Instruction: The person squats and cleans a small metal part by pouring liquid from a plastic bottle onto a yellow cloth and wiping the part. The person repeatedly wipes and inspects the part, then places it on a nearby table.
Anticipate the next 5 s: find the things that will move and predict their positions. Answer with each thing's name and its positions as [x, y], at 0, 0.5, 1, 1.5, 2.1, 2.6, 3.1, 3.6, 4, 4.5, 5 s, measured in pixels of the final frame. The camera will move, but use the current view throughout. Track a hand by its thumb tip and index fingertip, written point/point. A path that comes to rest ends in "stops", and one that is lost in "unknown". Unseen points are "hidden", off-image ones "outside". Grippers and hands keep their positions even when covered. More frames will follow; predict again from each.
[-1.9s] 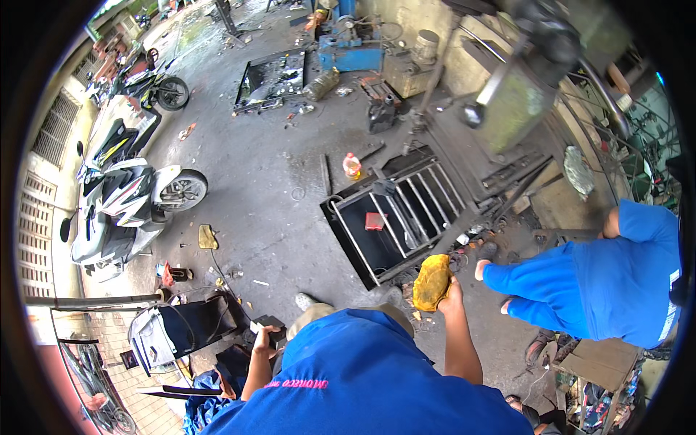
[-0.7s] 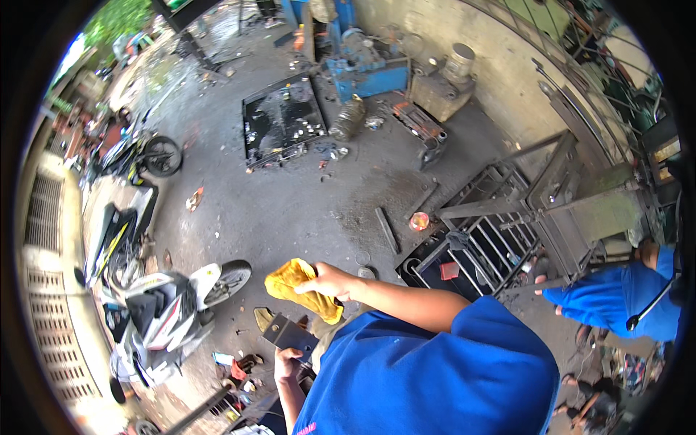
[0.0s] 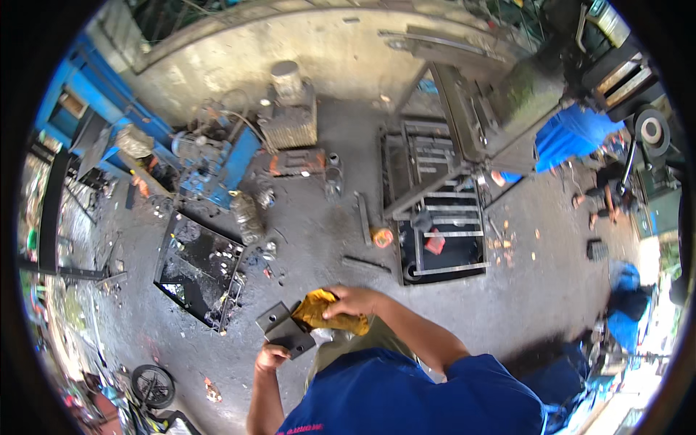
machined steel block with holes: [285, 331] [306, 278] [295, 295] [305, 282] [314, 230] [314, 234] stops
yellow cloth with dark backing: [326, 312] [334, 270] [316, 294] [326, 281] [333, 228] [331, 234] [328, 235] [327, 237] [328, 240] [328, 242] [333, 235]
red bottle cap: [386, 236] [386, 236] [386, 236] [387, 234] [390, 228] [388, 228] [389, 230] [391, 230] [388, 231] [391, 229] [375, 269]
left hand: [284, 357]/[293, 322] [300, 290]/[310, 275] [290, 304]/[299, 297] [301, 289]/[309, 283] [309, 239]/[320, 228] [312, 240]/[321, 233] [309, 238]/[317, 233] [308, 237]/[317, 232] [308, 239]/[317, 233] [308, 241]/[317, 234] [309, 246]/[319, 230]
right hand: [322, 317]/[310, 299] [341, 248]/[344, 246] [382, 244]/[399, 251] [389, 238]/[394, 240] [397, 235]/[400, 230] [398, 231]/[397, 226] [392, 229]/[402, 229] [396, 234]/[402, 229] [398, 233]/[396, 227] [400, 229]/[404, 222] [377, 275]/[380, 267]

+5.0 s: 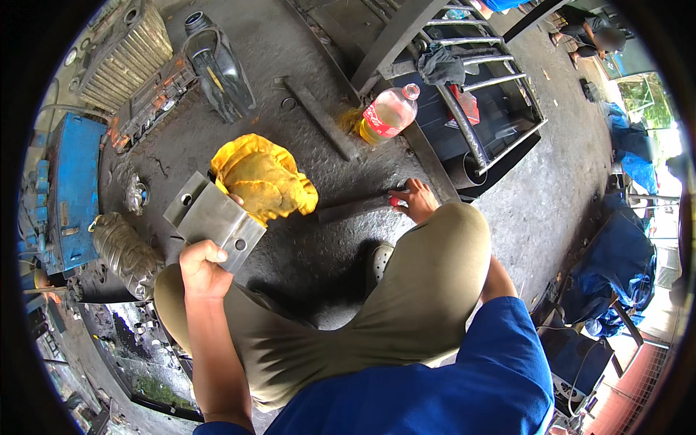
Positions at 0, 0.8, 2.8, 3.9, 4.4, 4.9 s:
machined steel block with holes: [215, 222] [221, 223] [218, 199] [188, 220] [185, 229] [196, 216]
yellow cloth with dark backing: [263, 178] [266, 170] [201, 138] [199, 158] [205, 165] [216, 160]
plastic Coca-Cola bottle of yellow liquid: [387, 114] [386, 113] [336, 166] [308, 165] [387, 121] [358, 102]
left hand: [215, 257]/[220, 190] [227, 263]/[224, 188] [240, 225]/[232, 182] [181, 247]/[182, 183] [183, 266]/[178, 189] [200, 253]/[196, 180]
right hand: [395, 209]/[392, 193] [377, 126]/[402, 105] [333, 151]/[296, 140] [337, 164]/[304, 105] [385, 132]/[412, 97] [368, 115]/[384, 55]

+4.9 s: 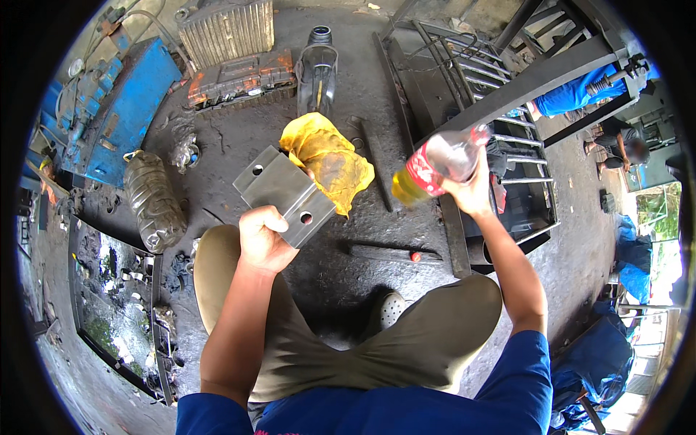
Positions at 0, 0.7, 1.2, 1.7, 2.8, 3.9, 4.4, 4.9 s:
machined steel block with holes: [285, 195] [266, 186] [273, 185] [269, 182] [269, 197] [275, 200] [280, 201] [273, 198]
yellow cloth with dark backing: [326, 160] [293, 135] [293, 127] [291, 127] [308, 159] [317, 166] [322, 168] [315, 163]
plastic Coca-Cola bottle of yellow liquid: [437, 166] [406, 205] [395, 221] [374, 219] [441, 201] [445, 209] stops
red bottle cap: [415, 257] [415, 257] [415, 257] [415, 257] [415, 257] [486, 205] [479, 199] [479, 200]
left hand: [276, 226]/[295, 166] [267, 227]/[282, 159] [284, 221]/[290, 178] [274, 210]/[286, 178] [251, 207]/[274, 167] [255, 211]/[285, 176] [260, 212]/[289, 176] [256, 207]/[284, 174]
right hand: [436, 178]/[461, 137] [409, 190]/[356, 147] [384, 205]/[334, 181] [379, 218]/[338, 173] [433, 207]/[466, 182] [478, 218]/[486, 205] [477, 203]/[487, 202] [474, 200]/[488, 197]

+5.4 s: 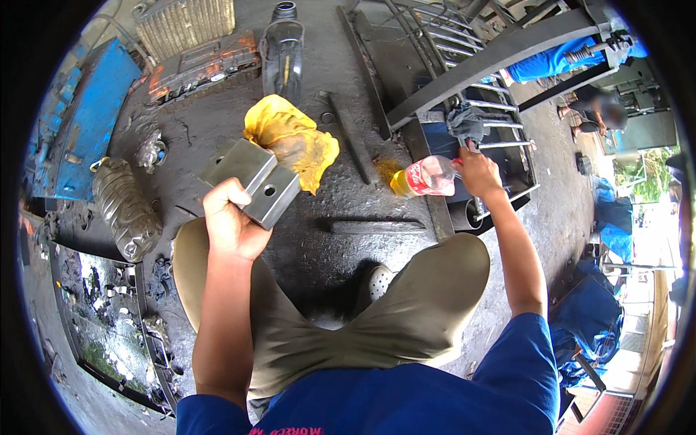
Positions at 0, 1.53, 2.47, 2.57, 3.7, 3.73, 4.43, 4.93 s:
machined steel block with holes: [251, 183] [265, 184] hidden hidden [307, 209] [309, 211] [329, 229] [284, 198]
yellow cloth with dark backing: [290, 140] [288, 154] [268, 207] [275, 210] [313, 160] [308, 165] [285, 186] [313, 186]
left hand: [238, 196]/[260, 156] [201, 183]/[266, 143] [342, 258]/[339, 204] [339, 259]/[341, 212] [340, 268]/[337, 201] [341, 269]/[340, 203] [350, 280]/[353, 226] [359, 259]/[346, 204]
right hand: [453, 164]/[465, 160] [304, 195]/[299, 151] [302, 267]/[295, 225] [304, 264]/[290, 223] [316, 181]/[309, 163] [321, 179]/[313, 156] [307, 196]/[299, 175] [317, 209]/[318, 187]

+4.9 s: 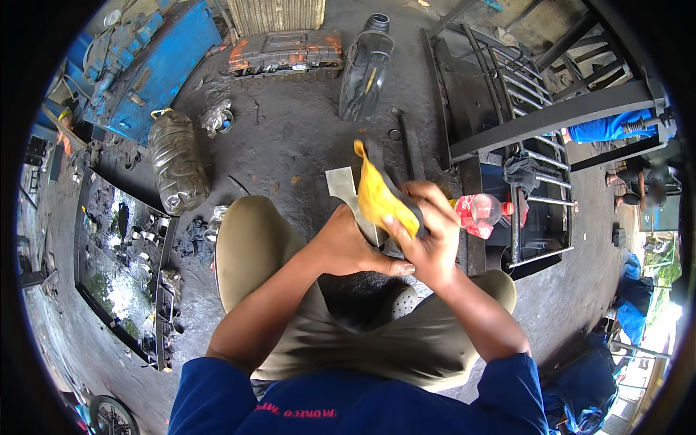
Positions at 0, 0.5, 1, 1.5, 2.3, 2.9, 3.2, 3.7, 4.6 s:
machined steel block with holes: [351, 199] [361, 199] [370, 199] [394, 157] [389, 201] [380, 205] stops
yellow cloth with dark backing: [384, 196] [359, 207] [415, 184] [409, 120] [423, 142] [438, 166] [432, 154] [442, 156] [413, 144]
left hand: [405, 273]/[405, 220] [410, 299]/[411, 246] [424, 265]/[396, 215] [441, 198]/[373, 190] [391, 197]/[378, 147] [319, 168]/[368, 136] [324, 156]/[379, 147] [321, 156]/[386, 155] [333, 156]/[383, 159]
right hand: [382, 217]/[388, 198] [395, 248]/[377, 217] [441, 177]/[416, 172] [433, 166]/[386, 152] [444, 170]/[404, 167] [433, 202]/[414, 217] [469, 173]/[428, 163] [495, 161]/[460, 136] [410, 175]/[400, 177]

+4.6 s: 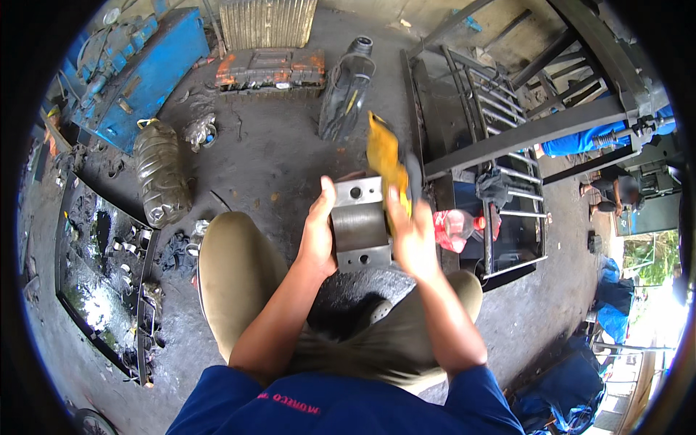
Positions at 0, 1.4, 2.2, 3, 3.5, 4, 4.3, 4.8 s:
machined steel block with holes: [361, 224] [363, 242] hidden [335, 251] [337, 255] [334, 209] [318, 180] [313, 209]
yellow cloth with dark backing: [390, 165] [387, 183] [348, 225] [326, 188] [328, 208] [451, 205] [340, 231] [351, 223]
left hand: [317, 175]/[362, 179] [322, 182]/[368, 189] [289, 181]/[340, 176] [289, 175]/[326, 159] [285, 173]/[332, 167] [285, 169]/[337, 170] [286, 173]/[343, 172] [281, 170]/[338, 170]
right hand: [388, 194]/[378, 196] [388, 222]/[389, 182] [382, 292]/[358, 226] [383, 238]/[348, 189] [394, 242]/[354, 203] [437, 234]/[440, 212] [368, 259]/[367, 219] [368, 245]/[363, 212]

